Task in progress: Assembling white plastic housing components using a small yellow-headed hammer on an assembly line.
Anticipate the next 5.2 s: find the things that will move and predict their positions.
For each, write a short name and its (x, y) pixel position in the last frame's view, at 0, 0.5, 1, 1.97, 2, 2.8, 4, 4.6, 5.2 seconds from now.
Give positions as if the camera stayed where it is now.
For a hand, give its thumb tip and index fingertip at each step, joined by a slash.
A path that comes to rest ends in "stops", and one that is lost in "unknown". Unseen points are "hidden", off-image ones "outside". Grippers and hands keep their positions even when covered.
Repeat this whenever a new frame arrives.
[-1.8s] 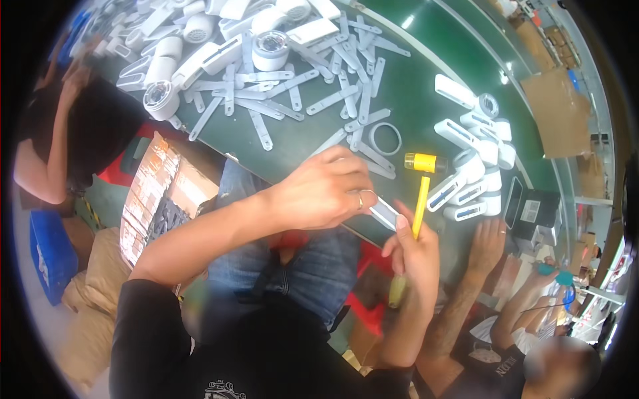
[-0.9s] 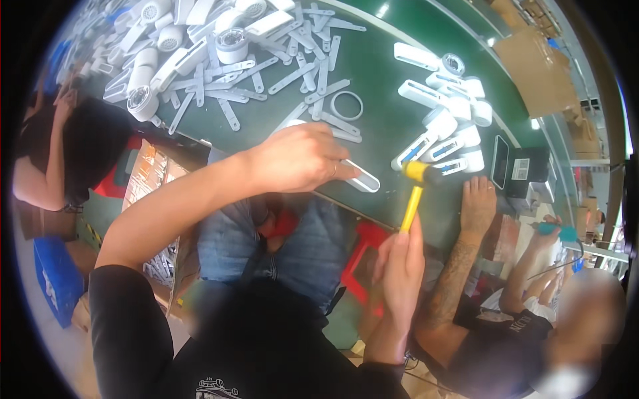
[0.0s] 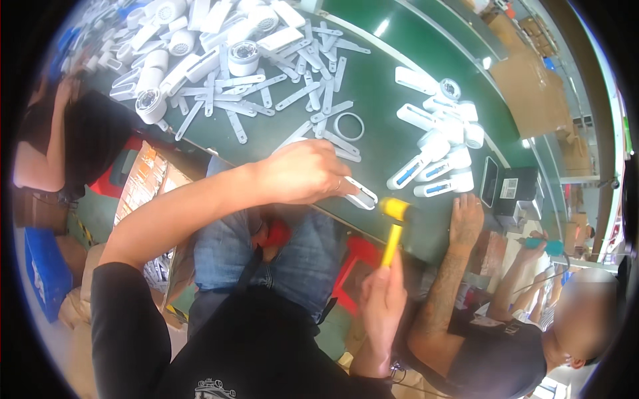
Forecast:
small yellow-headed hammer: (391, 245) (383, 201) (404, 230) (382, 225) (385, 227) (352, 219) (383, 185) (428, 214) (398, 211)
white handheld fan housing: (344, 186) (346, 197) (367, 192) (355, 179) (355, 180) (349, 181) (92, 99) hidden hidden
white handheld fan housing: (418, 163) (418, 163) (418, 163) (418, 163) (418, 163) (418, 163) (418, 163) (418, 163) (403, 161)
flat gray plastic cover strip: (358, 195) (358, 205) (373, 211) hidden hidden hidden hidden hidden hidden
left hand: (336, 193)/(354, 189) (336, 205)/(356, 192) (357, 205)/(376, 191) (319, 191)/(334, 177) (319, 191)/(334, 177) (322, 188)/(334, 130) (92, 110)/(85, 108) (255, 83)/(269, 57) (396, 169)/(381, 116)
right hand: (381, 266)/(392, 241) (357, 219)/(374, 203) (365, 221)/(382, 215) (374, 254)/(387, 224) (375, 256)/(390, 225) (348, 248)/(364, 215) (379, 192)/(380, 176) (400, 206)/(418, 195) (373, 211)/(404, 196)

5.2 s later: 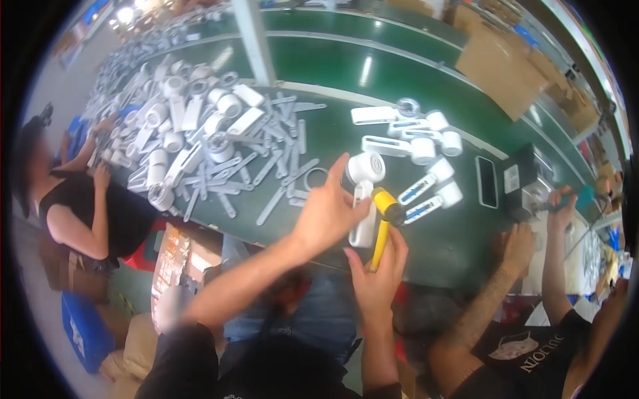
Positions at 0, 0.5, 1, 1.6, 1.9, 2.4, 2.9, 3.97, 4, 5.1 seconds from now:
small yellow-headed hammer: (380, 244) (357, 250) (366, 243) (371, 242) (395, 243) (422, 256) (358, 236) (356, 238) (356, 237) (361, 275)
white handheld fan housing: (363, 198) (298, 250) (292, 236) (289, 236) (289, 236) (296, 237) (294, 234) (308, 235) stops
flat gray plastic cover strip: hidden hidden hidden hidden (291, 176) (384, 246) (314, 238) (327, 241) stops
left hand: (365, 206)/(340, 162) (301, 260)/(302, 238) (269, 176)/(260, 165) (269, 154)/(277, 147) (268, 185)/(282, 172) (303, 250)/(306, 222) (300, 244)/(297, 202) (299, 247)/(315, 236) (298, 247)/(315, 236) (302, 241)/(322, 234)
right hand: (357, 251)/(380, 228) (333, 264)/(339, 245) (338, 260)/(346, 231) (341, 258)/(349, 230) (371, 246)/(368, 229) (393, 255)/(388, 248) (338, 244)/(337, 234) (334, 248)/(340, 241) (333, 251)/(339, 241) (362, 293)/(374, 265)

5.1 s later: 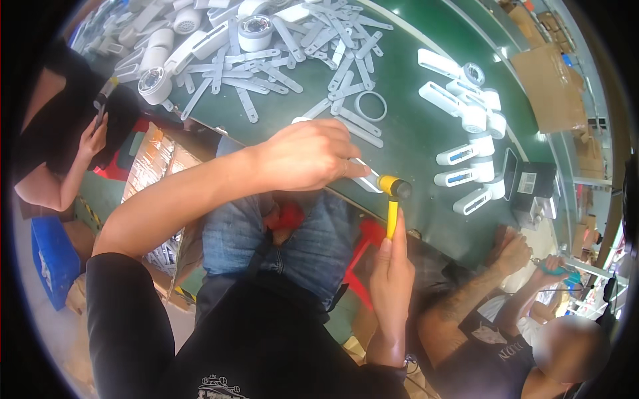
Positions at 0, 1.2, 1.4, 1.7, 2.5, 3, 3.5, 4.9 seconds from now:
small yellow-headed hammer: (391, 225) (458, 265) (435, 247) (437, 232) (397, 211) (424, 205) (424, 170) (458, 202)
white handheld fan housing: (348, 165) (401, 170) (402, 162) (401, 162) (398, 162) (397, 164) (121, 66) hidden
left hand: (337, 170)/(363, 168) (369, 192)/(378, 190) (353, 184)/(374, 173) (358, 164)/(379, 158) (364, 163)/(383, 108) (366, 165)/(385, 119) (108, 112)/(99, 101) (431, 102)/(449, 87)
right hand: (391, 246)/(405, 217) (442, 271)/(454, 248) (423, 269)/(435, 243) (414, 262)/(436, 235) (387, 242)/(409, 212) (404, 229)/(417, 205) (414, 184)/(422, 161) (435, 198)/(440, 185)

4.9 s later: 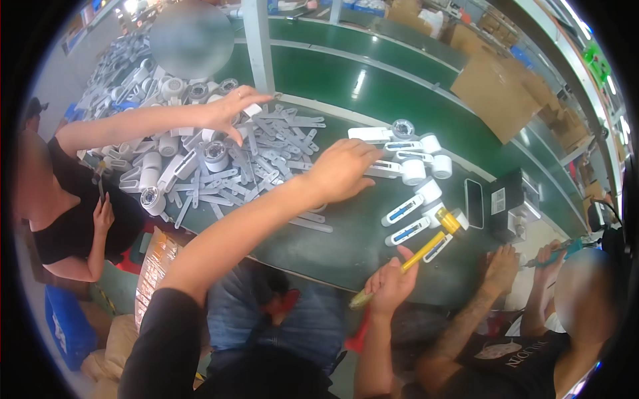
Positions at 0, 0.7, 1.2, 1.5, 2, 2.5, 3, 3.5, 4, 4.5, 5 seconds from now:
small yellow-headed hammer: (418, 255) (364, 257) (364, 250) (353, 248) (374, 249) (379, 249) (378, 244) (392, 248) (400, 252) (387, 249) (383, 247)
white handheld fan housing: (396, 171) (302, 250) (303, 256) (307, 250) (290, 248) stops
flat gray plastic cover strip: (312, 224) (312, 224) (312, 224) (312, 224) (312, 224) (312, 224) (315, 216) (130, 142) (114, 113) hidden hidden
left hand: (366, 178)/(376, 160) (328, 285)/(313, 270) (301, 266)/(304, 250) (305, 259)/(308, 243) (283, 203)/(289, 193) (307, 218)/(316, 200) (316, 217)/(323, 210) (138, 140)/(146, 141) (113, 112)/(110, 118) (202, 207)/(199, 191) (199, 213)/(191, 194)
right hand: (393, 259)/(398, 246) (345, 270)/(340, 264) (337, 269)/(342, 254) (339, 261)/(344, 247) (347, 268)/(353, 247) (351, 263)/(353, 246) (352, 258)/(351, 246) (367, 260)/(364, 251) (372, 261)/(371, 253) (363, 262)/(362, 253) (361, 258)/(358, 251)

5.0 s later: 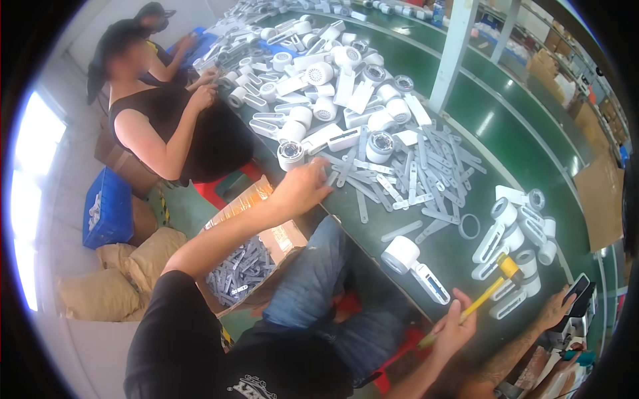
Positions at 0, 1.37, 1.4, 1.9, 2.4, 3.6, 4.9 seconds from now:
bunch of gray plastic strips: (339, 175) (362, 204) (363, 204) (381, 210) (392, 205) (256, 80) hidden
bunch of gray plastic strips: hidden hidden hidden hidden hidden (348, 172) (361, 174)
left hand: (330, 189)/(328, 167) (342, 208)/(382, 199) (345, 208)/(384, 199) (367, 208)/(391, 202) (377, 203)/(386, 195) (268, 82)/(262, 94) (338, 182)/(345, 167)

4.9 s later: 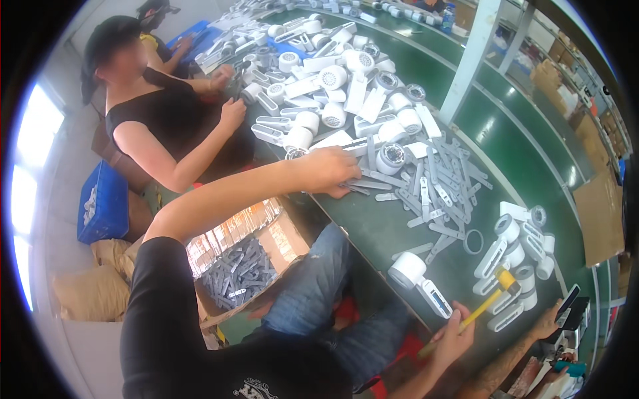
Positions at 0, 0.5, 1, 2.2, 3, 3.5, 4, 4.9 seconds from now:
small yellow-headed hammer: (478, 311) (477, 312) (480, 313) (462, 310) (461, 303) (468, 309) (472, 319) (474, 298)
white handheld fan housing: (419, 282) (419, 282) (419, 282) (416, 300) (411, 297) (413, 298) (415, 307) (401, 264)
bunch of gray plastic strips: (365, 182) (368, 179) (268, 67) hidden hidden hidden hidden hidden
small bunch of gray plastic strips: (417, 249) (417, 249) (417, 249) (418, 240) (418, 247) (368, 142) (255, 36) hidden
flat gray plastic cover strip: hidden hidden (388, 196) (388, 196) (388, 196) (388, 196) (388, 196) (402, 198)
left hand: (345, 190)/(352, 175) (352, 189)/(349, 180) (260, 85)/(259, 90) (409, 245)/(408, 233) (402, 250)/(407, 235) (369, 159)/(369, 155) (259, 32)/(248, 47) (398, 201)/(404, 192)
right hand: (457, 312)/(456, 305) (459, 310)/(457, 303) (457, 313)/(456, 306) (434, 319)/(440, 310) (432, 314)/(439, 304) (438, 321)/(444, 310) (441, 328)/(447, 316) (451, 302)/(451, 295)

